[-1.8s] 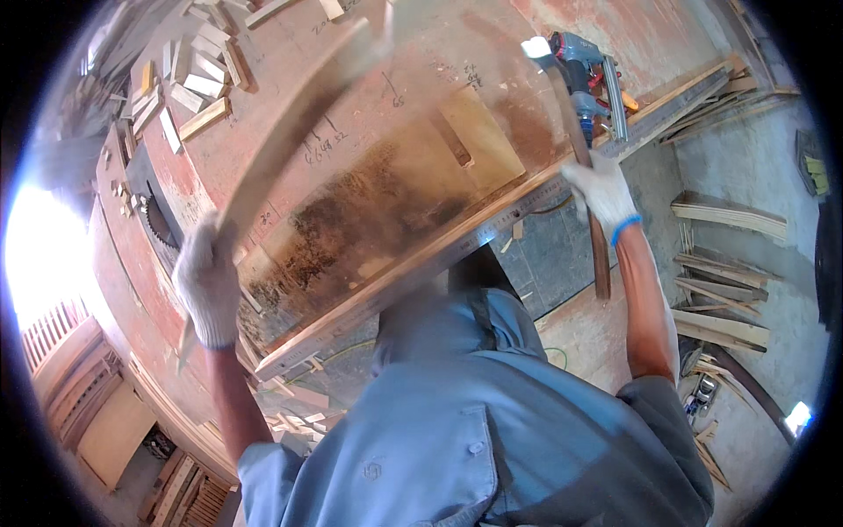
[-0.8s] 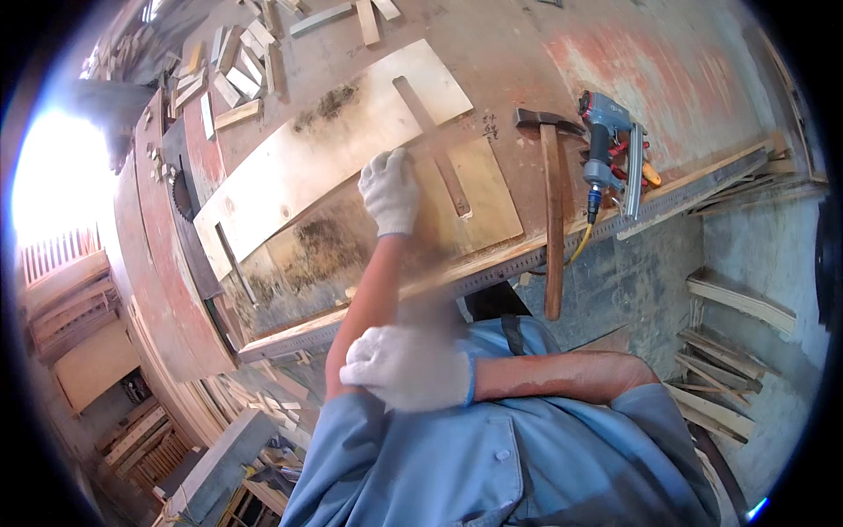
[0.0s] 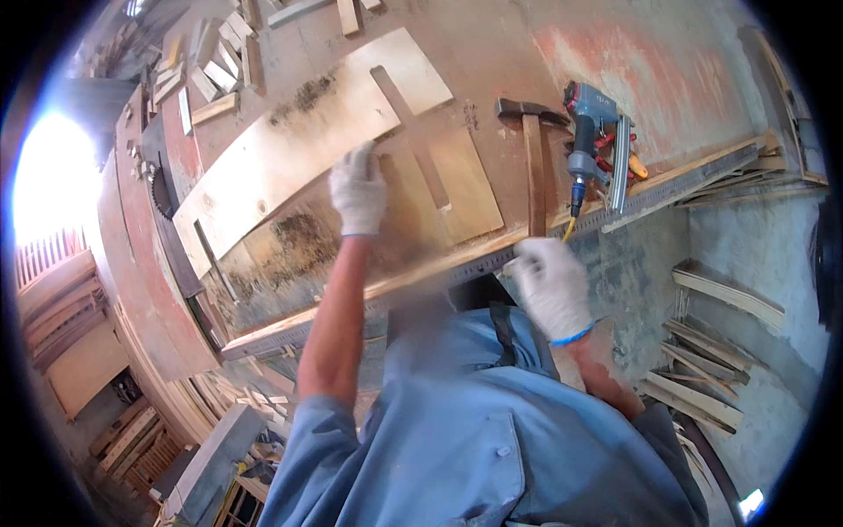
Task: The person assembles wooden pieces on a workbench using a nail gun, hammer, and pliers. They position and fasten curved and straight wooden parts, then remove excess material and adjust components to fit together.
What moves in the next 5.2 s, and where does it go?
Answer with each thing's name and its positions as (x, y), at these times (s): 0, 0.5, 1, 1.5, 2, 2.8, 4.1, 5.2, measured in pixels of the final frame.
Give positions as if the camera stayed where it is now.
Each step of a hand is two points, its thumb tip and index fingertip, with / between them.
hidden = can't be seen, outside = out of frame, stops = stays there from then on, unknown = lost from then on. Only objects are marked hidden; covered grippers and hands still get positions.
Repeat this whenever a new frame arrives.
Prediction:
dark-stained slotted plywood panel: (340, 231) (340, 231) (340, 231) (340, 231) (340, 231) (340, 231) (340, 231) (330, 246)
wooden-handled claw hammer: (536, 187) (542, 191) (534, 211) (537, 202) stops
blue pneumatic nail gun: (593, 132) (593, 132) (593, 132) (598, 133) (608, 136) (648, 142) stops
red-handled pliers: (606, 148) (606, 148) (606, 148) (606, 148) (606, 148) (585, 150) (490, 184) (430, 113)
left hand: (371, 157)/(369, 142) (455, 193)/(460, 169) (447, 200)/(456, 179) (435, 202)/(443, 182) (436, 202)/(443, 183) (470, 213)/(466, 191) (426, 237)/(448, 230) (410, 263)/(422, 249)
right hand: (517, 270)/(522, 258) (544, 224)/(531, 228) (537, 260)/(532, 265) (618, 168)/(633, 167) (603, 162)/(622, 144) (590, 174)/(606, 180) (493, 190)/(483, 185) (436, 116)/(423, 125)

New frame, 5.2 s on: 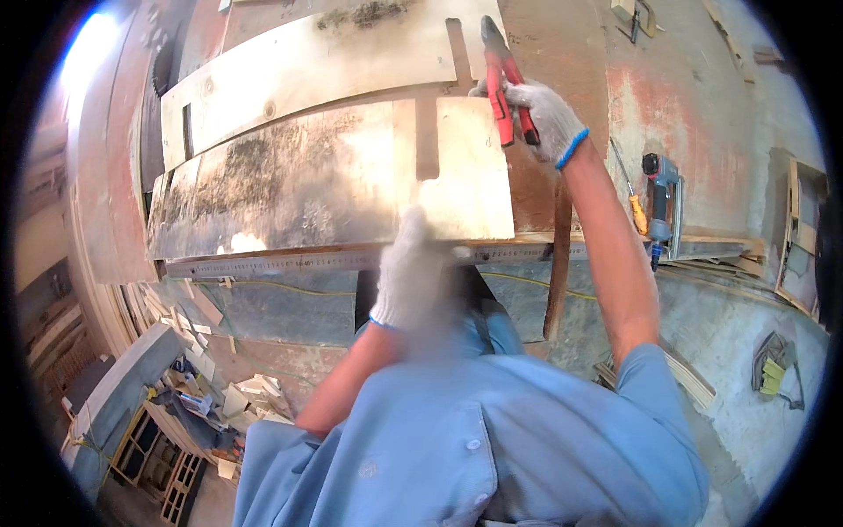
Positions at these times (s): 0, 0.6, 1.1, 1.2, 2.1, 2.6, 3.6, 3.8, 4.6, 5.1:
dark-stained slotted plywood panel: (323, 178) (322, 185) (324, 194) (323, 197) (337, 199) (333, 209) (337, 209) (340, 207) (340, 204) (341, 178)
red-handled pliers: (503, 82) (601, 182) (537, 157) (527, 155) (550, 159) (529, 174) (530, 196) (543, 198) (534, 189) (535, 111)
left hand: (430, 218)/(439, 210) (423, 229)/(415, 211) (420, 239)/(417, 221) (419, 244)/(416, 226) (439, 239)/(451, 245) (438, 256)/(446, 256) (442, 252)/(450, 250) (448, 257)/(452, 257) (455, 270)/(456, 255) (484, 284)/(487, 269)
right hand: (503, 88)/(484, 91) (568, 228)/(533, 187) (557, 159)/(550, 133) (554, 155)/(549, 138) (555, 212)/(540, 184) (557, 184)/(538, 157) (546, 231)/(551, 199) (543, 244)/(538, 246) (546, 221)/(534, 221) (569, 139)/(564, 106)

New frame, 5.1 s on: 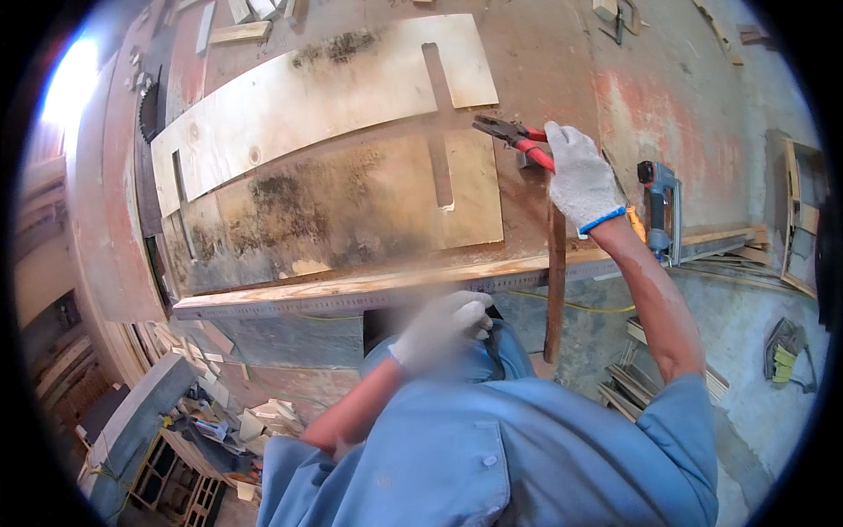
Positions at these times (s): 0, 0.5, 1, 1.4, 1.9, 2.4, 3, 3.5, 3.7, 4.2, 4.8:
pale curved slotted plywood panel: (323, 92) (323, 92) (317, 92) (313, 96) (298, 102) (299, 99) (406, 63) (409, 64) (400, 60) (415, 68) (415, 68)
wooden-handled claw hammer: (557, 244) (557, 244) (574, 189) (464, 109) (474, 132) (499, 141) (579, 143) (237, 130) (273, 124) (415, 106) (627, 197)
red-handled pliers: (520, 138) (501, 207) stops
left hand: (478, 321)/(481, 304) (338, 137)/(323, 115) (339, 138)/(327, 118) (338, 139)/(326, 118) (347, 143)/(336, 116) (176, 199)/(163, 196) (263, 154)/(249, 142) (249, 159)/(245, 151) (244, 157)/(242, 153) (252, 158)/(250, 157) (188, 253)/(181, 250)
right hand: (558, 163)/(551, 128) (559, 206)/(580, 181) (551, 195)/(561, 193) (478, 139)/(490, 133) (492, 160)/(509, 154) (498, 164)/(509, 170) (568, 159)/(582, 166) (263, 152)/(275, 138) (307, 142)/(325, 131) (431, 141)/(454, 139) (557, 212)/(570, 197)

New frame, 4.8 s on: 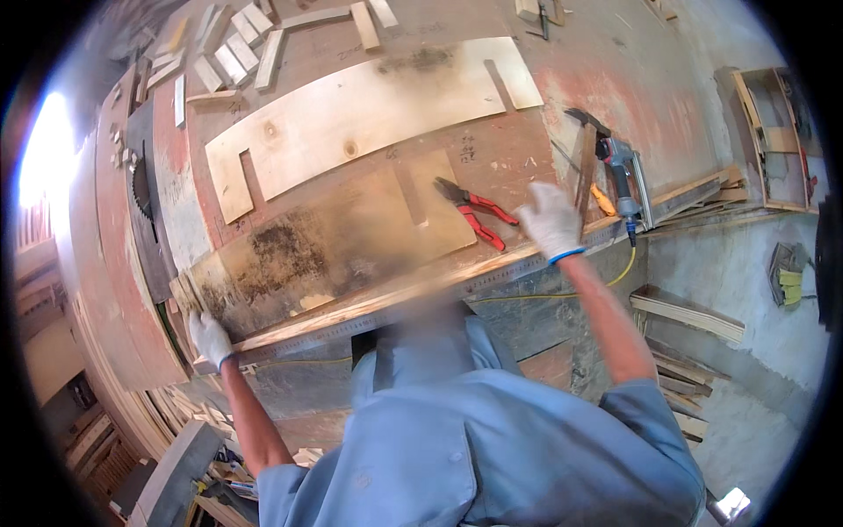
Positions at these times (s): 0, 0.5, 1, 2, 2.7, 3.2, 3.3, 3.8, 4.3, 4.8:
dark-stained slotted plywood panel: (329, 244) (331, 242) (337, 249) (335, 261) (331, 251) (329, 254) (329, 253) (332, 251) (332, 250) (334, 244)
wooden-handled claw hammer: (584, 178) (584, 178) (584, 178) (584, 178) (584, 178) (595, 184) (591, 204) (510, 247) (513, 246) (583, 202)
red-handled pliers: (474, 208) (474, 205) (477, 201) (531, 178) (538, 179) (537, 187) stops
right hand: (526, 208)/(535, 192) (482, 223)/(500, 213) (494, 227)/(510, 197) (546, 199)/(542, 206) (530, 196)/(550, 173) (580, 204)/(578, 207) (571, 242)/(566, 248) (510, 286)/(510, 294) (509, 285)/(515, 296) (573, 227)/(584, 229)

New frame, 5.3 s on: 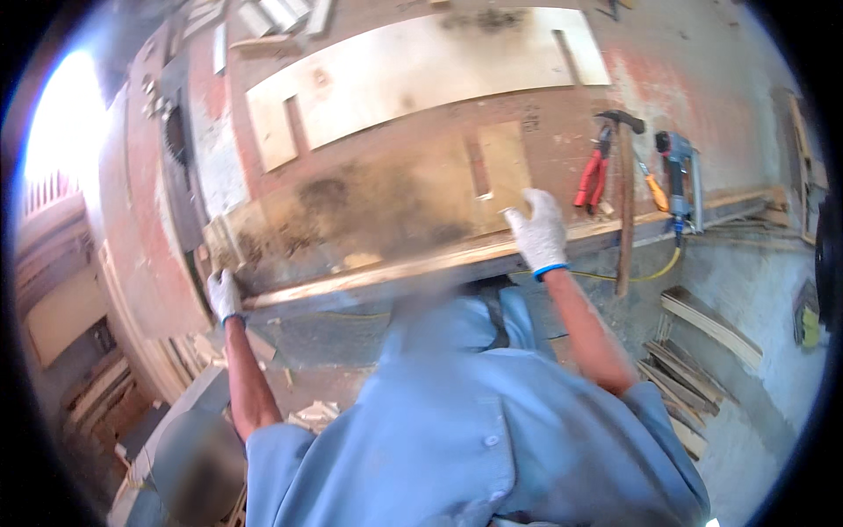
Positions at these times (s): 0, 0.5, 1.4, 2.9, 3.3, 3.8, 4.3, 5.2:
dark-stained slotted plywood panel: (369, 204) (399, 178) (431, 94) (386, 124) stops
left hand: (225, 269)/(221, 270) (196, 256)/(212, 254) (249, 147)/(250, 147) (171, 255)/(185, 240) (377, 99)/(366, 79) (405, 105)/(391, 83) (410, 99)/(396, 78) (411, 92)/(397, 69)
right hand: (509, 213)/(528, 193) (637, 136)/(623, 135) (614, 70)/(617, 71) (653, 83)/(624, 80) (560, 42)/(550, 54) outside outside outside

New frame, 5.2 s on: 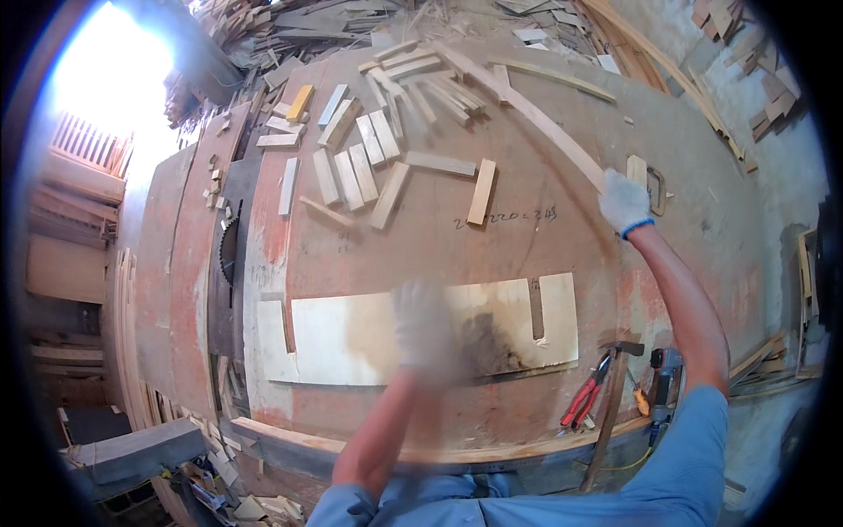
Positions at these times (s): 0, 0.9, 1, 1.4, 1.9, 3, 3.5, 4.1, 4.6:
long straight wooden strip: (533, 112) (536, 102) (585, 100) (603, 161) (506, 264) (418, 368) stops
left hand: (447, 312)/(440, 286) (441, 313)/(433, 290) (446, 308)/(440, 287) (439, 304)/(437, 286) (428, 324)/(429, 304) (484, 446)/(484, 438) outside outside (492, 447)/(506, 435)
right hand: (603, 193)/(609, 185) (657, 173)/(656, 162) (689, 193)/(692, 182) (677, 259)/(683, 253) (588, 410)/(593, 399) (455, 448)/(455, 429) outside/(386, 523) outside/(393, 522) (552, 408)/(553, 397)

